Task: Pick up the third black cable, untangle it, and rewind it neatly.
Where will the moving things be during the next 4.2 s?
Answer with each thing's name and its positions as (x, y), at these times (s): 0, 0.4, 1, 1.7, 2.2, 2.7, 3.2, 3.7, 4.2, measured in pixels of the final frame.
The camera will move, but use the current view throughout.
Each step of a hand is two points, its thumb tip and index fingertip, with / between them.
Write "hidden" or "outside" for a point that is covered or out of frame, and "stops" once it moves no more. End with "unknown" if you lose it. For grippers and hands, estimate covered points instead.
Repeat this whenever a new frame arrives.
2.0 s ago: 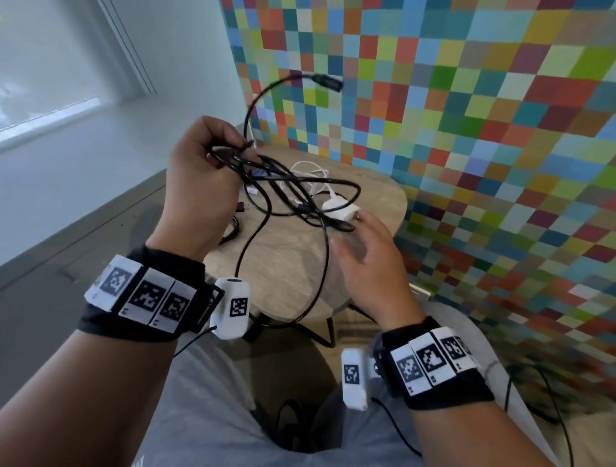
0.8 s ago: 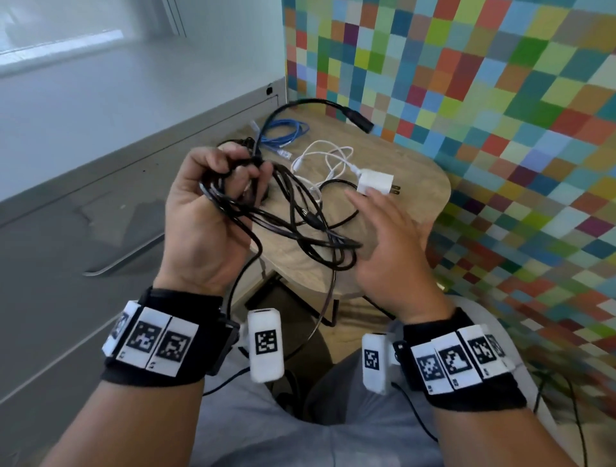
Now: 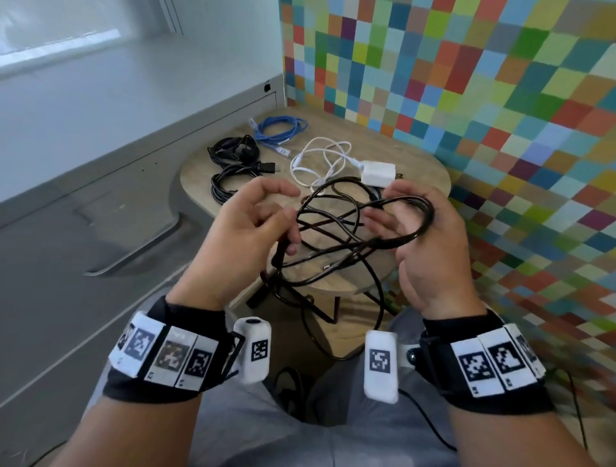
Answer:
long black cable: (342, 241) (334, 247) (297, 251) (312, 263) (317, 280) (353, 265) (320, 276) (317, 280) (331, 265)
left hand: (287, 205)/(297, 195) (287, 239)/(301, 213) (258, 217)/(257, 202) (264, 207)/(279, 206) (283, 243)/(306, 204) (323, 241)/(308, 254) (286, 211)/(296, 207) (295, 229)/(297, 217) (252, 217)/(278, 204)
right hand: (394, 209)/(393, 190) (430, 196)/(387, 196) (351, 218)/(342, 193) (375, 211)/(366, 213) (348, 221)/(338, 203) (404, 190)/(396, 189) (345, 220)/(340, 226) (324, 245)/(352, 260) (399, 197)/(394, 199)

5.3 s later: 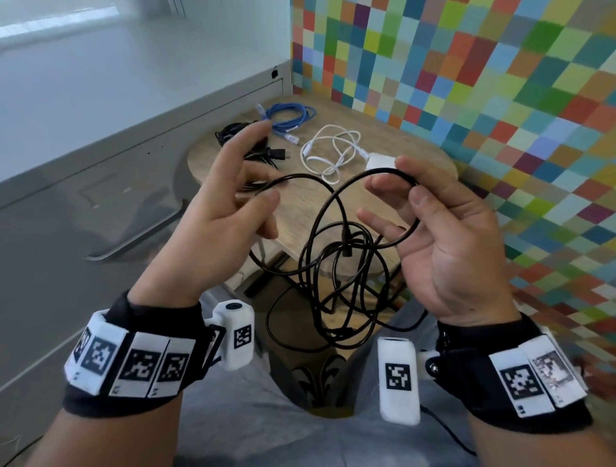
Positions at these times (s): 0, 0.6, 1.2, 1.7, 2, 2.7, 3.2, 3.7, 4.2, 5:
long black cable: (342, 255) (335, 256) (334, 262) (329, 272) (328, 258) (301, 262) (302, 253) (303, 233) (322, 262) (348, 285)
left hand: (274, 195)/(281, 136) (315, 232)/(303, 223) (321, 224)/(312, 229) (289, 186)/(285, 213) (278, 187)/(272, 211) (271, 178)/(275, 206) (238, 160)/(248, 184) (216, 181)/(217, 206) (274, 184)/(273, 208) (287, 168)/(298, 189)
right hand: (410, 196)/(395, 169) (387, 219)/(359, 203) (341, 226)/(353, 228) (374, 208)/(381, 237) (431, 185)/(429, 172) (408, 198)/(401, 174) (440, 183)/(427, 183) (426, 192)/(421, 177) (349, 240)/(327, 230) (350, 224)/(337, 226)

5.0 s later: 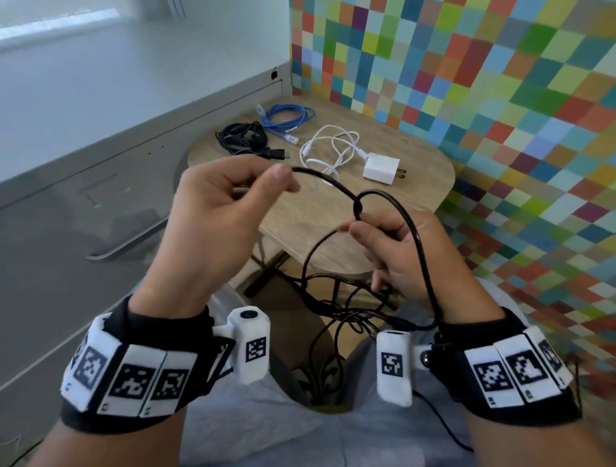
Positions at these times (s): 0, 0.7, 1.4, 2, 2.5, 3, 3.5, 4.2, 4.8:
long black cable: (346, 281) (312, 237) (336, 287) (329, 278) (342, 278) (350, 281) (322, 263) (343, 242) (319, 231)
left hand: (287, 167)/(297, 187) (215, 137)/(254, 138) (275, 168)/(310, 157) (335, 217)/(363, 213) (308, 264)/(311, 265) (288, 238)/(274, 269) (259, 188)/(309, 179) (285, 202)/(308, 220) (233, 149)/(243, 161)
right hand: (348, 222)/(336, 224) (397, 228)/(389, 226) (387, 208)/(385, 165) (356, 210)/(396, 137) (488, 169)/(477, 192) (452, 176)/(449, 179) (375, 201)/(378, 174) (428, 173)/(411, 178) (488, 176)/(486, 143)

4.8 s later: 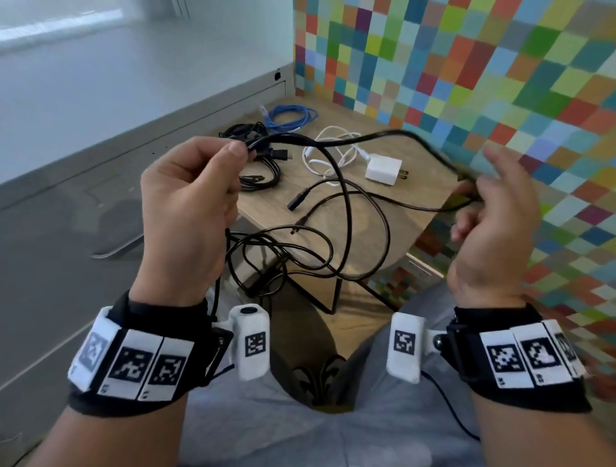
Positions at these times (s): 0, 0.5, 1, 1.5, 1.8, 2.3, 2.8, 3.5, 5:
long black cable: (322, 231) (314, 246) (309, 255) (323, 276) (300, 237) (317, 252) (322, 258) (308, 260) (316, 262)
left hand: (238, 149)/(248, 161) (243, 157)/(251, 172) (246, 155)/(257, 179) (289, 184)/(296, 217) (223, 161)/(244, 176) (309, 191)/(318, 219) (333, 233)/(305, 229) (250, 208)/(232, 207) (208, 146)/(223, 160)
right hand: (491, 178)/(489, 145) (405, 193)/(394, 174) (371, 211)/(369, 208) (367, 217)/(363, 206) (385, 210)/(383, 202) (346, 238)/(347, 225) (345, 243)/(344, 230) (377, 207)/(381, 199) (408, 188)/(410, 189)

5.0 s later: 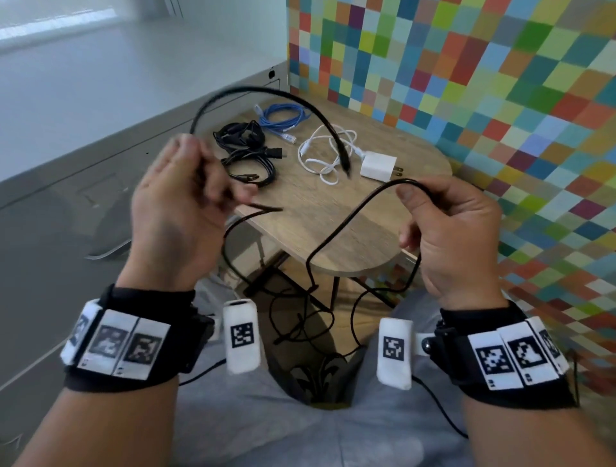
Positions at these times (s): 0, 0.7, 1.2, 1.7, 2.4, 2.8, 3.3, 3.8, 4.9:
long black cable: (310, 260) (326, 279) (305, 251) (302, 235) (315, 264) (328, 283) (319, 255) (334, 274) (344, 245)
left hand: (199, 145)/(215, 159) (328, 216)/(321, 241) (172, 86)/(207, 157) (176, 172)/(244, 172) (304, 205)/(292, 178) (330, 231)/(316, 240) (211, 125)/(235, 166) (331, 235)/(343, 225) (359, 264)/(340, 241)
right hand: (401, 185)/(403, 185) (446, 171)/(429, 149) (318, 284)/(302, 265) (357, 227)/(362, 230) (347, 232)/(339, 236) (356, 240)/(336, 216) (355, 238)/(377, 263) (335, 247)/(346, 232) (354, 204)/(353, 199)

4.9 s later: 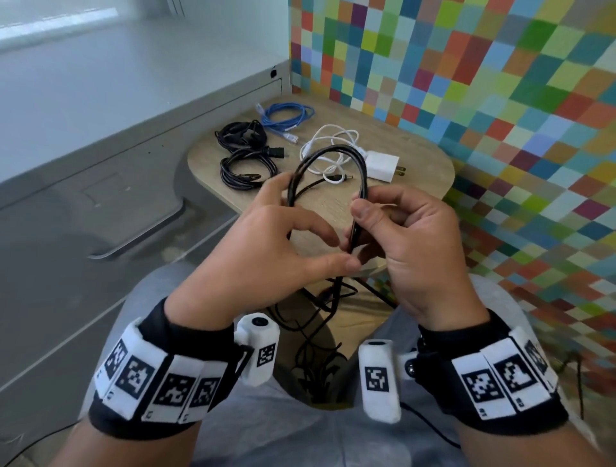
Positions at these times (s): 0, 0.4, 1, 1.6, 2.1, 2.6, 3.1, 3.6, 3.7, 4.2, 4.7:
long black cable: (346, 246) (341, 215) (338, 240) (331, 243) (322, 257) (309, 264) (307, 268) (281, 298) (270, 284) (294, 263) (361, 264)
left hand: (362, 264)/(343, 242) (341, 227)/(345, 235) (317, 209)/(325, 206) (288, 187)/(300, 162) (296, 193)/(313, 178) (304, 228)/(290, 217) (297, 228)/(309, 209) (236, 149)/(253, 168) (220, 139)/(243, 165) (302, 177)/(331, 179) (340, 198)/(364, 213)
right hand: (357, 204)/(356, 199) (377, 193)/(366, 181) (372, 203)/(379, 180) (402, 190)/(400, 186) (376, 198)/(351, 237) (373, 203)/(374, 211) (368, 206)/(369, 212) (370, 206)/(391, 253) (376, 203)/(385, 243) (300, 259)/(287, 251) (387, 188)/(383, 197)

